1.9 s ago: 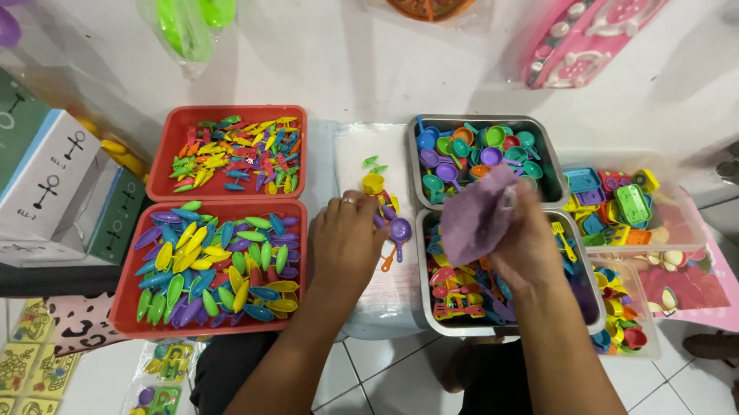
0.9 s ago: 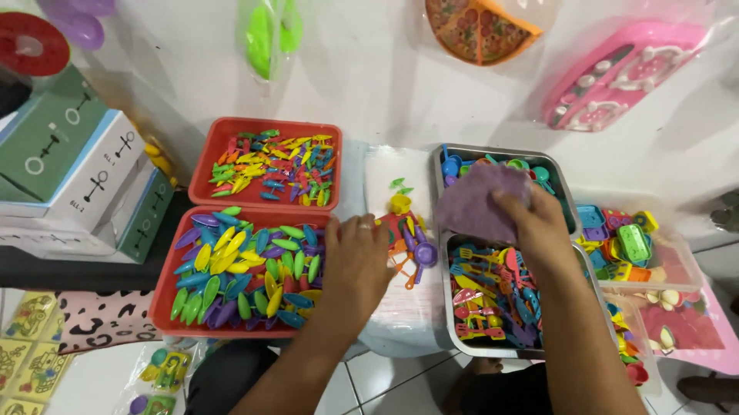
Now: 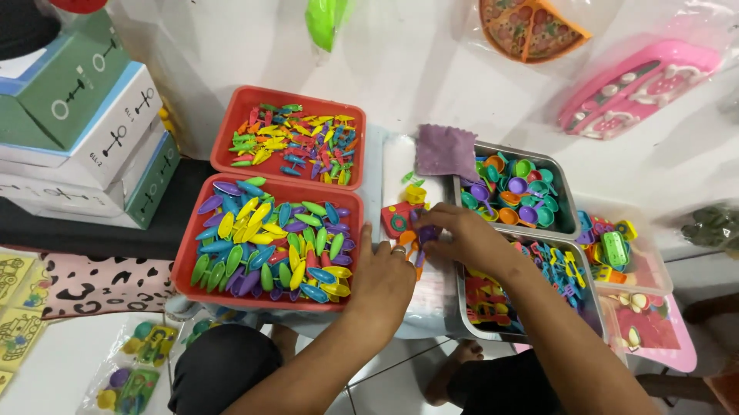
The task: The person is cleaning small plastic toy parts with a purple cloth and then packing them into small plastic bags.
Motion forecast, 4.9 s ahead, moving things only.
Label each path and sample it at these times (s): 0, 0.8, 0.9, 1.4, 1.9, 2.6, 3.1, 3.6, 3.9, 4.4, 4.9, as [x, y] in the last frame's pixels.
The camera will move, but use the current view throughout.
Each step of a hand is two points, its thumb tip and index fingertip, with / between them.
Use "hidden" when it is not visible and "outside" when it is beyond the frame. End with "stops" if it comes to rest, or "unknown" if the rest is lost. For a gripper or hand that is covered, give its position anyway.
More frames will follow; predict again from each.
clear plastic bag: [427, 277] [427, 277] [427, 277] [427, 277] [414, 261] [420, 246] [316, 246] [420, 230] [432, 236] [358, 212] [374, 207]
orange toy utensil set: [409, 246] [410, 239] [409, 239] [403, 228] stops
left hand: [394, 275]/[399, 271] [395, 272]/[397, 272] [393, 271]/[397, 271] [393, 253]/[394, 255] [378, 265]/[403, 242] [417, 240]/[427, 236] [300, 225]/[313, 224] [331, 182]/[414, 164] [432, 224]/[436, 209] [366, 171]/[368, 166] [368, 183]/[372, 176]
right hand: [427, 248]/[414, 227] [415, 244]/[418, 232] [417, 242]/[416, 231] [432, 277]/[433, 260] [434, 262]/[432, 258] [418, 239]/[424, 234] [432, 225]/[420, 221] [422, 271]/[423, 249] [424, 271]/[431, 221] [446, 226]/[453, 196] [393, 203]/[413, 182]

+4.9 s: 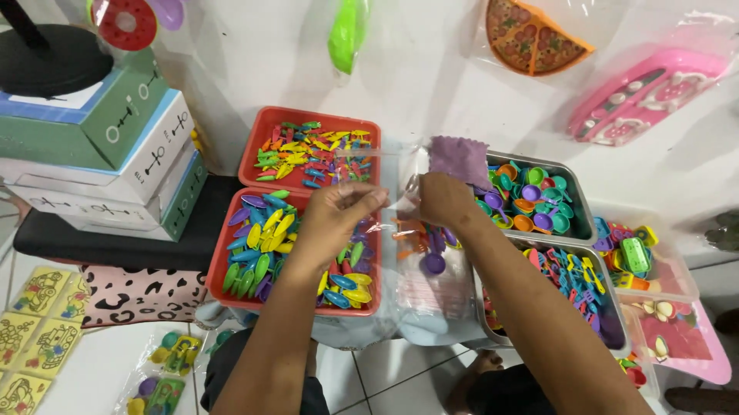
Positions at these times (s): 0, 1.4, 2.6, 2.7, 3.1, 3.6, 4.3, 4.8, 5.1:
red toy stove: [409, 225] [550, 228] [501, 221] [502, 225] [504, 234] [495, 243] [499, 247] [495, 255] [486, 260]
clear plastic bag: [390, 219] [489, 268] [518, 265] [517, 266] [518, 268] [518, 271] [513, 273] [525, 271] [518, 273]
left hand: [384, 198]/[387, 191] [460, 268]/[467, 265] [469, 266]/[471, 258] [468, 269]/[469, 262] [473, 274]/[476, 264] [479, 272]/[473, 270] [477, 271]/[476, 270] [470, 269]/[468, 270] [471, 267]/[467, 267]
right hand: [407, 216]/[426, 195] [554, 251]/[554, 217] [513, 241]/[524, 201] [514, 245]/[523, 216] [516, 250]/[521, 223] [512, 252]/[513, 230] [509, 252]/[506, 234] [496, 280]/[507, 223] [481, 290]/[479, 245]

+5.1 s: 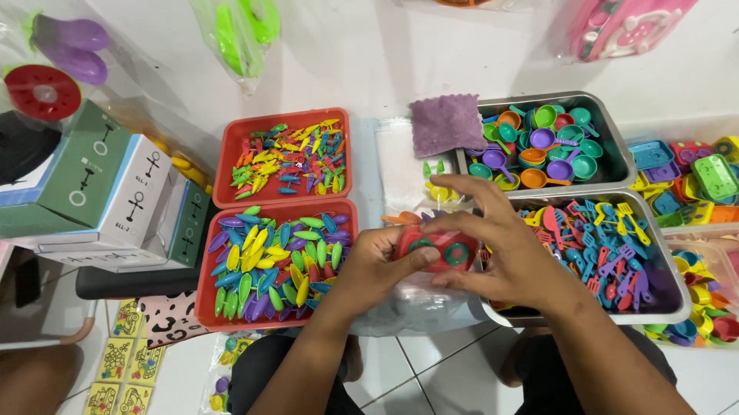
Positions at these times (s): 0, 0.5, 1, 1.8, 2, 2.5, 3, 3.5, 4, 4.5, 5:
red toy stove: [438, 250] [436, 250] [423, 242] [445, 248] [440, 249] [420, 254] [458, 251] [454, 260] [440, 241] [401, 273] [395, 308]
clear plastic bag: [428, 281] [429, 281] [426, 255] [438, 255] [436, 254] [423, 251] [456, 228] [459, 238] [444, 206] [417, 220] [390, 237]
left hand: [431, 257]/[431, 256] [428, 254]/[428, 254] [417, 245]/[424, 226] [424, 249]/[440, 239] [427, 255]/[440, 237] [439, 317]/[422, 187] [445, 283]/[453, 248] [450, 286]/[460, 246] [416, 239]/[427, 225] [399, 249]/[405, 233] [376, 215]/[383, 191]
right hand: [434, 287]/[425, 236] [426, 280]/[419, 235] [458, 237]/[464, 173] [459, 258]/[459, 238] [463, 264]/[455, 236] [451, 262]/[452, 247] [482, 226]/[487, 218] [475, 251]/[485, 248] [458, 231]/[455, 223] [431, 274]/[422, 230] [412, 300]/[399, 278]

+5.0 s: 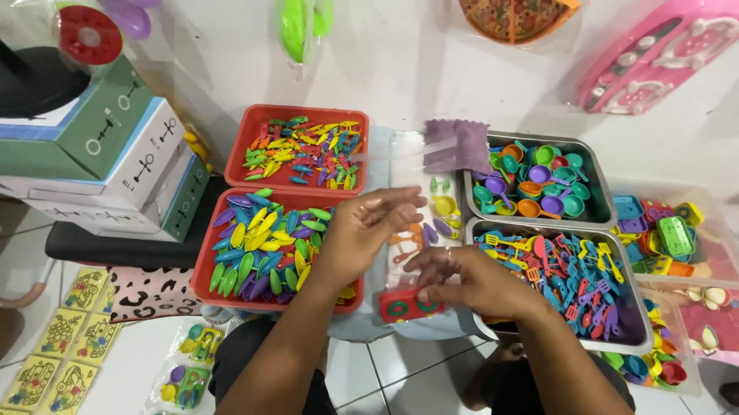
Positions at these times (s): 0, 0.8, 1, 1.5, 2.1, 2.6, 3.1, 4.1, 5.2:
red toy stove: [411, 304] [390, 293] [389, 293] [387, 297] [386, 297] [394, 299] [423, 305] [415, 314] [420, 317]
clear plastic bag: [416, 236] [400, 239] [399, 237] [393, 241] [394, 242] [400, 238] [430, 253] [424, 250] [442, 268]
orange toy utensil set: [406, 242] [406, 242] hidden hidden hidden [449, 183] [482, 212] [461, 221] [498, 200]
left hand: [412, 212]/[419, 191] [400, 216]/[411, 206] [401, 216]/[412, 207] [402, 215]/[413, 206] [400, 210]/[411, 204] [400, 214]/[413, 205] [445, 241]/[456, 235] [435, 243]/[439, 240] [462, 282]/[472, 266]
right hand: [424, 300]/[412, 278] [436, 243]/[433, 233] [438, 221]/[447, 209] [425, 256]/[417, 220] [423, 266]/[411, 234] [473, 185]/[472, 164] [531, 224]/[546, 200] [493, 227]/[494, 210] [531, 201]/[549, 174]

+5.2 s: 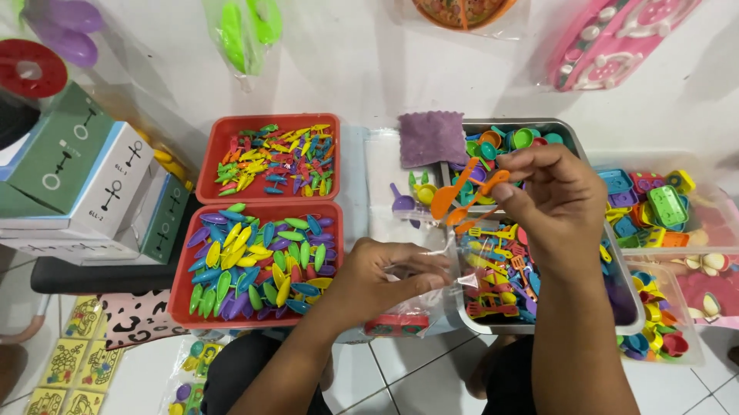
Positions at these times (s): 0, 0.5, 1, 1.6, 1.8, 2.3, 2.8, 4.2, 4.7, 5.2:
red toy stove: [396, 324] [396, 325] [396, 327] [395, 327] [397, 327] [398, 326] [406, 299] [427, 285] [422, 286] [412, 270]
clear plastic bag: [416, 271] [409, 270] [409, 272] [408, 269] [409, 269] [404, 265] [418, 253] [444, 214] [439, 204] [433, 202]
orange toy utensil set: [464, 196] [437, 212] [434, 218] [423, 237] [419, 236] [404, 252] [430, 240] [428, 241] [425, 228] [425, 219]
left hand: [436, 284]/[447, 266] [431, 275]/[437, 260] [428, 273]/[432, 263] [427, 273]/[428, 266] [424, 265]/[427, 260] [416, 255]/[422, 242] [420, 290]/[436, 264] [426, 272]/[433, 262] [425, 269]/[432, 252] [414, 242]/[417, 259]
right hand: [499, 193]/[513, 164] [465, 210]/[470, 184] [455, 210]/[457, 183] [442, 226]/[440, 204] [439, 225]/[439, 204] [415, 252]/[422, 190] [464, 232]/[461, 216] [475, 194]/[486, 173] [455, 209]/[456, 192] [469, 198]/[470, 185]

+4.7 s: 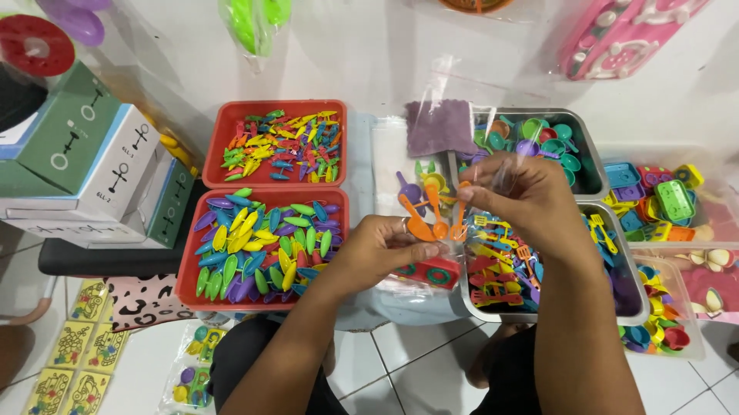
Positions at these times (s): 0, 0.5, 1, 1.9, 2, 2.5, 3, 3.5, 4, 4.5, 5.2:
red toy stove: [428, 272] [419, 256] [417, 255] [412, 262] [410, 263] [412, 267] [434, 271] [429, 268] [425, 266] stops
clear plastic bag: [448, 190] [442, 188] [444, 185] [450, 190] [451, 190] [455, 189] [463, 184] [461, 185] [460, 195] [456, 187] [458, 195]
orange toy utensil set: [433, 214] [433, 205] [431, 216] [429, 232] [428, 232] [428, 224] [443, 217] [433, 221] [430, 225] stops
left hand: [432, 255]/[439, 239] [422, 228]/[424, 245] [419, 222]/[431, 227] [419, 227]/[417, 246] [417, 226]/[415, 240] [424, 239]/[426, 220] [437, 288]/[440, 263] [435, 284]/[433, 261] [427, 278]/[430, 257] [423, 278]/[431, 251] [424, 275]/[434, 240]
right hand: [464, 196]/[465, 178] [478, 185]/[479, 172] [467, 203]/[470, 190] [449, 217]/[448, 207] [445, 220]/[442, 208] [444, 220]/[442, 204] [468, 211]/[460, 176] [464, 225]/[457, 205] [464, 233]/[457, 219] [461, 219]/[456, 205] [449, 218]/[447, 201]

